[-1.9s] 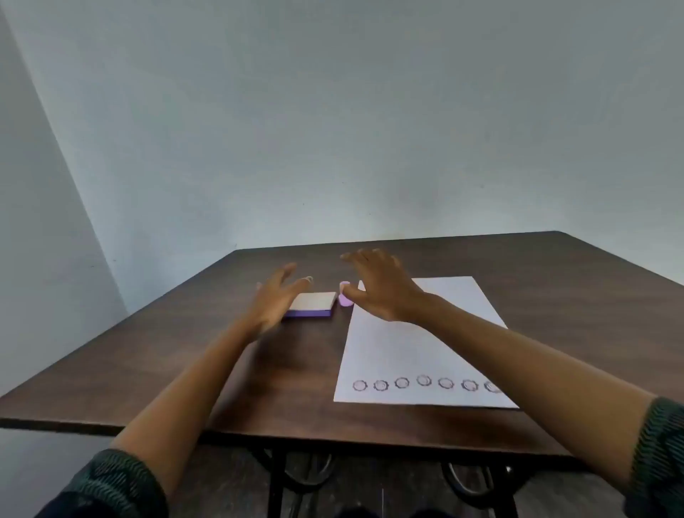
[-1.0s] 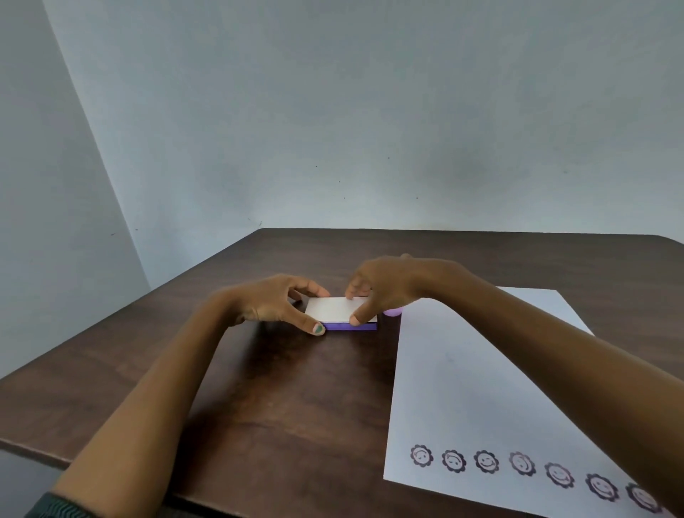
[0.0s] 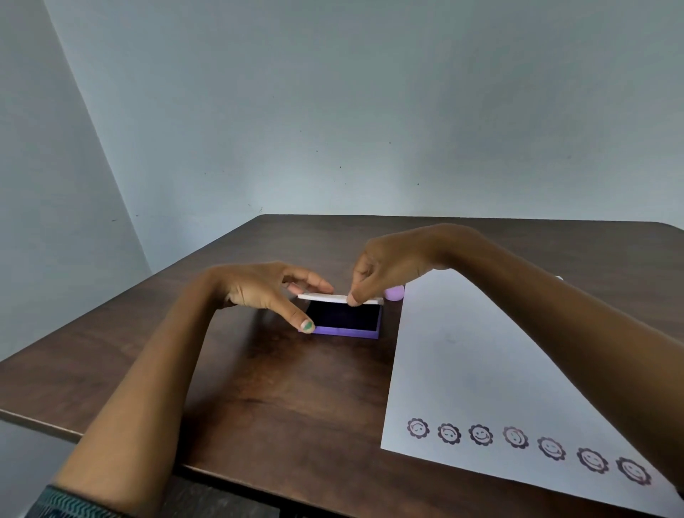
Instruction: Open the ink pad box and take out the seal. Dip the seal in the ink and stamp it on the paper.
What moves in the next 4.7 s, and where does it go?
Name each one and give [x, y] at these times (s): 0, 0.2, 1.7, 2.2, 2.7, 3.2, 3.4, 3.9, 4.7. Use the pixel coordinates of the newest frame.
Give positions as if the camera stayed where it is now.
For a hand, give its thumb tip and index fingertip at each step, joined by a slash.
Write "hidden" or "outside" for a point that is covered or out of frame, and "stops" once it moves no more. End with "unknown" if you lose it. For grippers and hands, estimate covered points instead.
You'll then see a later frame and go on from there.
small pink seal stamp: [394, 292] [394, 292] [394, 292] [393, 279] [399, 229] [392, 226] [391, 225] [391, 206] [397, 226]
stamp cap with yellow smiley: [394, 298] [394, 298] [394, 298] [392, 286] [387, 232] [378, 229] [377, 227] [363, 214] [389, 274]
left hand: [313, 329]/[335, 296] [313, 327]/[332, 296] [316, 325]/[333, 286] [337, 292]/[333, 260] [385, 244]/[382, 215] [384, 237]/[381, 213] [381, 237]/[376, 211] [368, 219]/[362, 206] [397, 277]/[396, 267]
right hand: [345, 299]/[364, 304] [351, 277]/[383, 289] [372, 268]/[378, 271] [386, 276]/[385, 277] [405, 236]/[385, 225] [398, 232]/[383, 223] [397, 230]/[381, 221] [401, 215]/[387, 200] [401, 226]/[390, 218]

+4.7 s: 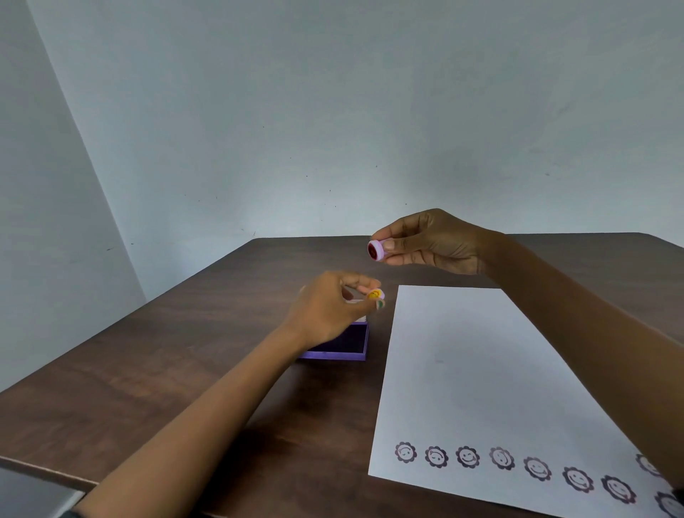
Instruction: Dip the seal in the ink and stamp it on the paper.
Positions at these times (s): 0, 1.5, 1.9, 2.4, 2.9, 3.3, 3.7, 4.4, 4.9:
purple ink pad box with white lid: [342, 342] [324, 337] [322, 341] [323, 342] stops
small pink seal stamp: [378, 250] [336, 297] [308, 318] [303, 323] stops
stamp cap with yellow smiley: [375, 295] [381, 317] stops
left hand: [383, 297]/[383, 288] [293, 353]/[308, 313] [296, 359]/[308, 322] stops
right hand: [386, 248]/[374, 241] [335, 301]/[324, 290] [308, 322]/[295, 313] [304, 327]/[292, 319] stops

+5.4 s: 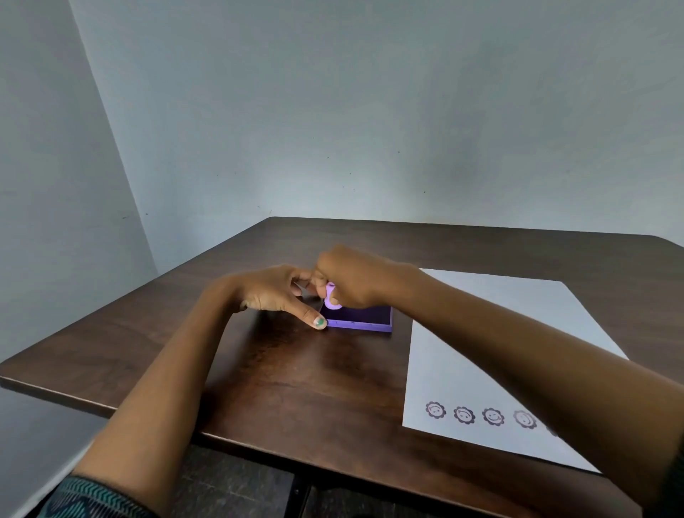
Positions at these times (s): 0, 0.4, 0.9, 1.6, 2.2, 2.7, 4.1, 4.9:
purple ink pad box with white lid: [358, 315] [359, 313] [356, 312] [356, 310] [382, 316] stops
small pink seal stamp: [331, 297] [334, 295] [335, 293] [374, 267] [481, 272] [585, 337] [618, 404] [614, 404]
left hand: [326, 325]/[330, 299] [325, 325]/[334, 298] [325, 325]/[337, 296] [324, 325]/[336, 288] [409, 306]/[396, 247] [496, 356]/[509, 321] [491, 358]/[504, 323] [490, 360]/[505, 325]
right hand: [335, 294]/[330, 297] [336, 295]/[325, 292] [335, 298]/[325, 290] [388, 265]/[366, 256] [499, 267]/[474, 260] [575, 327]/[568, 324] [598, 393]/[621, 401] [592, 398]/[631, 408]

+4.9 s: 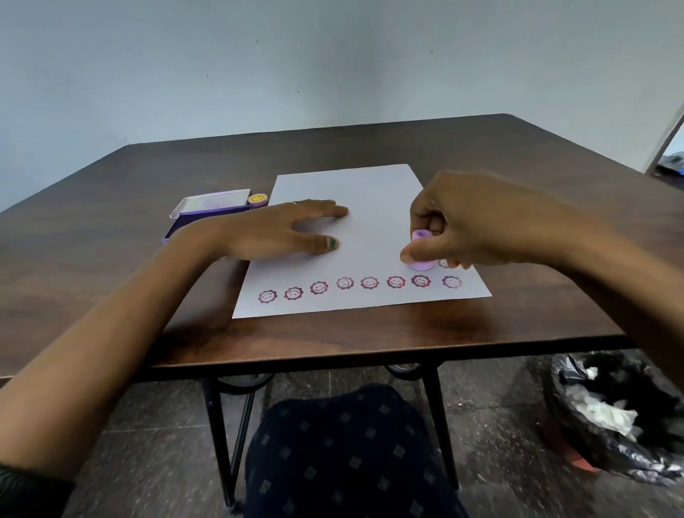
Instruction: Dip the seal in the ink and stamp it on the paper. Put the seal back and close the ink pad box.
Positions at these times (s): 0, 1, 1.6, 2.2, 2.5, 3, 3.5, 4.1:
small pink seal stamp: [422, 251] [421, 250] [424, 243] [428, 157] [342, 113] [328, 130] stops
stamp cap with yellow smiley: [258, 200] [258, 200] [258, 200] [258, 200] [258, 200] [258, 200] [268, 173] [284, 132]
left hand: [336, 242]/[354, 209] [336, 241]/[352, 209] [336, 244]/[352, 210] [336, 229]/[351, 200] [279, 152]/[292, 144] [270, 175]/[266, 175] [269, 190]/[265, 188] [287, 132]/[295, 126]
right hand: [406, 251]/[433, 251] [398, 255]/[427, 251] [395, 246]/[420, 251] [433, 136]/[433, 145] [335, 93]/[336, 104] [321, 114]/[324, 118] stops

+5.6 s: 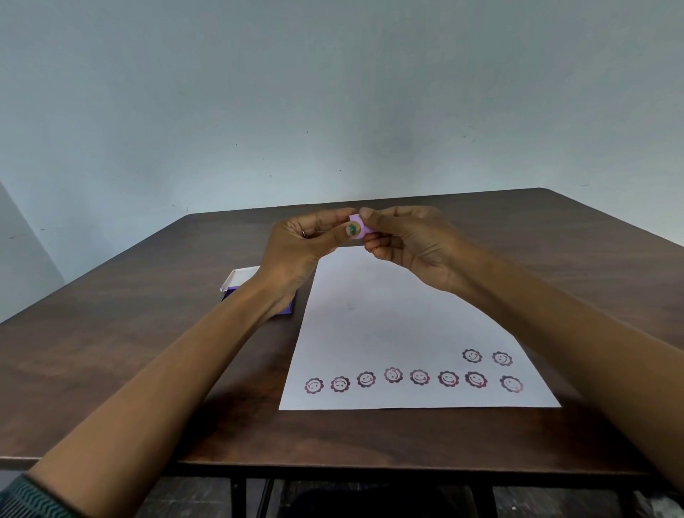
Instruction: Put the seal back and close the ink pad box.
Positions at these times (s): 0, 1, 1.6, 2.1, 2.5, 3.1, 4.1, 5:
purple ink pad box with white lid: [242, 282] [242, 282] [242, 282] [242, 282] [242, 282] [242, 282] [239, 299] [222, 306]
small pink seal stamp: [363, 224] [387, 212] [376, 221] [341, 258] [313, 268] [308, 272] stops
stamp cap with yellow smiley: [354, 224] [377, 213] [370, 221] [343, 262] [321, 279] stops
white paper sheet with stamp marks: [397, 315] [402, 316] [443, 316] [429, 321] stops
left hand: [354, 228]/[355, 209] [364, 328]/[372, 276] [399, 320]/[408, 280] [285, 232]/[290, 232] [273, 245]/[272, 249] [245, 260]/[225, 259] [216, 249]/[229, 254] [223, 281]/[230, 273]
right hand: [360, 210]/[358, 219] [382, 200]/[386, 209] [375, 209]/[378, 215] [345, 248]/[345, 248] [317, 269]/[312, 250] [288, 251]/[300, 258] [275, 233]/[271, 239] [270, 283]/[262, 278]

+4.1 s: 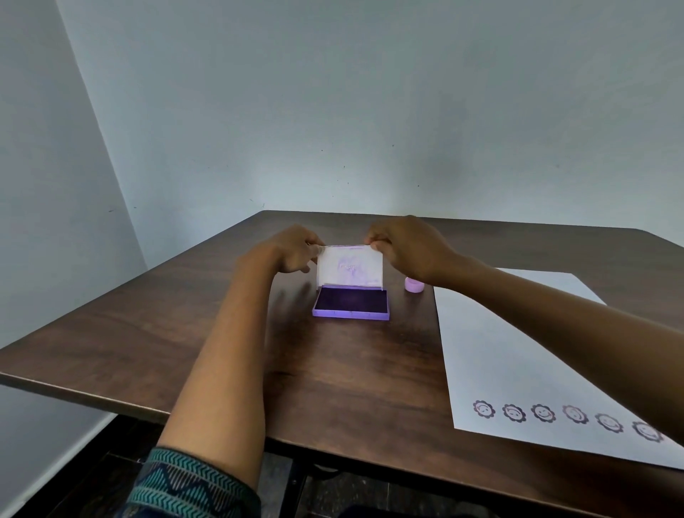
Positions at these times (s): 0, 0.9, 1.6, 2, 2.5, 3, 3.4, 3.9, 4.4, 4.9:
purple ink pad box with white lid: [352, 297] [352, 302] [353, 299] [353, 301] [354, 302] [357, 299] [365, 296] [362, 295] [370, 293] [370, 293]
left hand: [316, 246]/[322, 252] [331, 278]/[333, 270] [349, 311]/[362, 284] [352, 312]/[366, 287] [353, 314]/[363, 290] [358, 310]/[367, 284] [337, 302]/[348, 275] [335, 300]/[346, 277] [357, 298]/[358, 260] [388, 292]/[380, 254]
right hand: [375, 239]/[368, 244] [375, 286]/[366, 280] [381, 319]/[374, 269] [378, 314]/[376, 264] [375, 312]/[374, 287] [375, 302]/[387, 289] [380, 298]/[390, 287] [382, 296]/[392, 285] [400, 263]/[404, 247] [453, 275]/[456, 243]

